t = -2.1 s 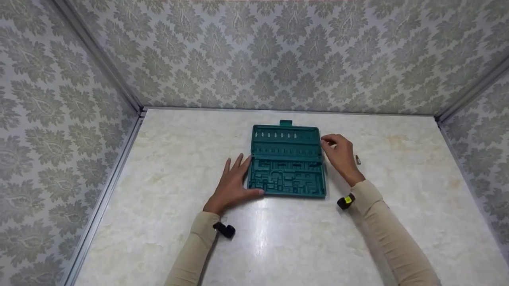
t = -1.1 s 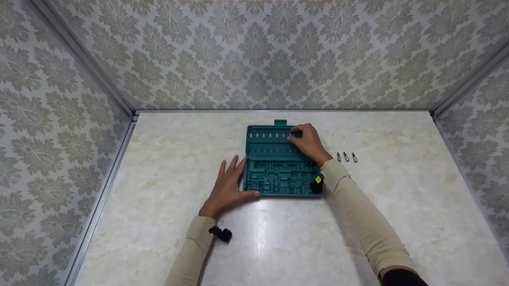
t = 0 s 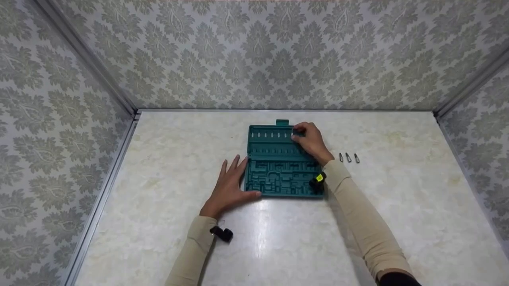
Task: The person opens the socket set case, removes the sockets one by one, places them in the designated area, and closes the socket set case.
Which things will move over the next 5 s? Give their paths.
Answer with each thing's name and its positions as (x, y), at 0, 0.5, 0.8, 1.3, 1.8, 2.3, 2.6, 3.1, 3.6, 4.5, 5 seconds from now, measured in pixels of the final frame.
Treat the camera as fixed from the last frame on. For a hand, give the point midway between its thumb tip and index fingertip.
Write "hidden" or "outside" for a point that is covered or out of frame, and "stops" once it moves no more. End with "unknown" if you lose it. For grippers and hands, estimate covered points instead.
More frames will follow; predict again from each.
small silver bit socket: (293, 133) (295, 129) (303, 130) (322, 134) (352, 142) (366, 153) (368, 156) (367, 155) (364, 156) stops
right hand: (289, 131) (290, 129) (296, 130) (315, 133) (344, 140) (357, 150) stops

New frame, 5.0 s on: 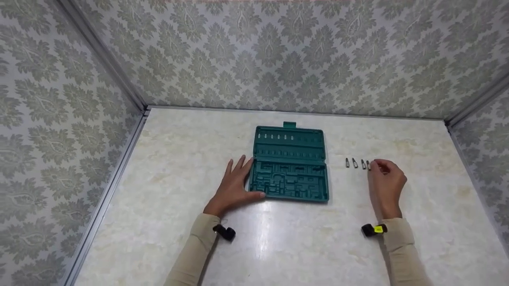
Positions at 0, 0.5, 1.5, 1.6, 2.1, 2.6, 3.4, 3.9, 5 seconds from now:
small silver bit socket: (292, 137) (292, 137) (292, 137) (292, 137) (292, 137) (291, 137) (293, 136) (297, 131) (332, 147)
right hand: (365, 158) (339, 148) (294, 141) (293, 140) (287, 137) (286, 135) (288, 135) (291, 130) (327, 146)

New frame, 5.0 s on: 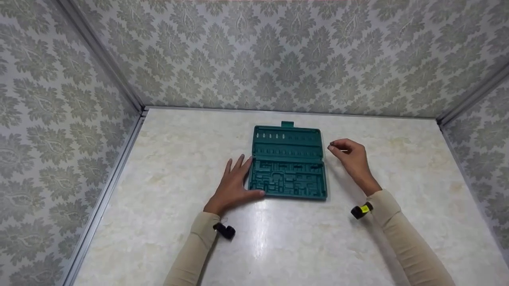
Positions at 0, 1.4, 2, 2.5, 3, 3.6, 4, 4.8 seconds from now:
small silver bit socket: (330, 145) (373, 161) (370, 161) stops
right hand: (325, 144) (366, 160) (364, 160) (363, 160) (363, 160) (363, 160) (365, 156) (329, 147)

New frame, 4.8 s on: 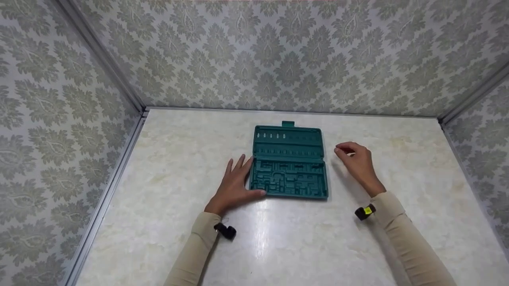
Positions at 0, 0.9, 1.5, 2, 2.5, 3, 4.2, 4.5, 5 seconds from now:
small silver bit socket: (284, 136) (284, 136) (284, 136) (283, 135) (284, 135) (285, 135) (298, 129) (311, 134) (332, 145)
right hand: (330, 146) (293, 139) (279, 135) (273, 133) (278, 133) (277, 135) (292, 130) (304, 134) (326, 143)

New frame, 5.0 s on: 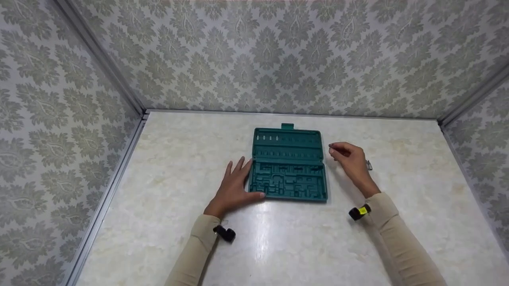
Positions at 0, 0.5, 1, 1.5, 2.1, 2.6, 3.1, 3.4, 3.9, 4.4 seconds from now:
small silver bit socket: (331, 147) (356, 152) (377, 159) (382, 162) (377, 164) stops
right hand: (325, 146) (350, 151) (369, 157) (375, 162) (371, 162) (369, 162) (368, 162) (369, 162) (369, 161) (368, 156)

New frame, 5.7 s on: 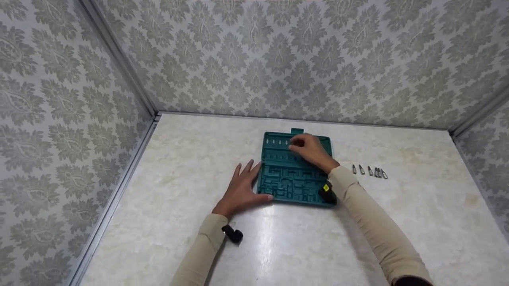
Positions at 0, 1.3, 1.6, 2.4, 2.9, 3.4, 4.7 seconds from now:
small silver bit socket: (286, 143) (287, 142) (288, 141) (306, 132) (336, 143) (361, 154) (392, 173)
right hand: (285, 143) (281, 139) (283, 140) (299, 134) (329, 144) (355, 153) (386, 171)

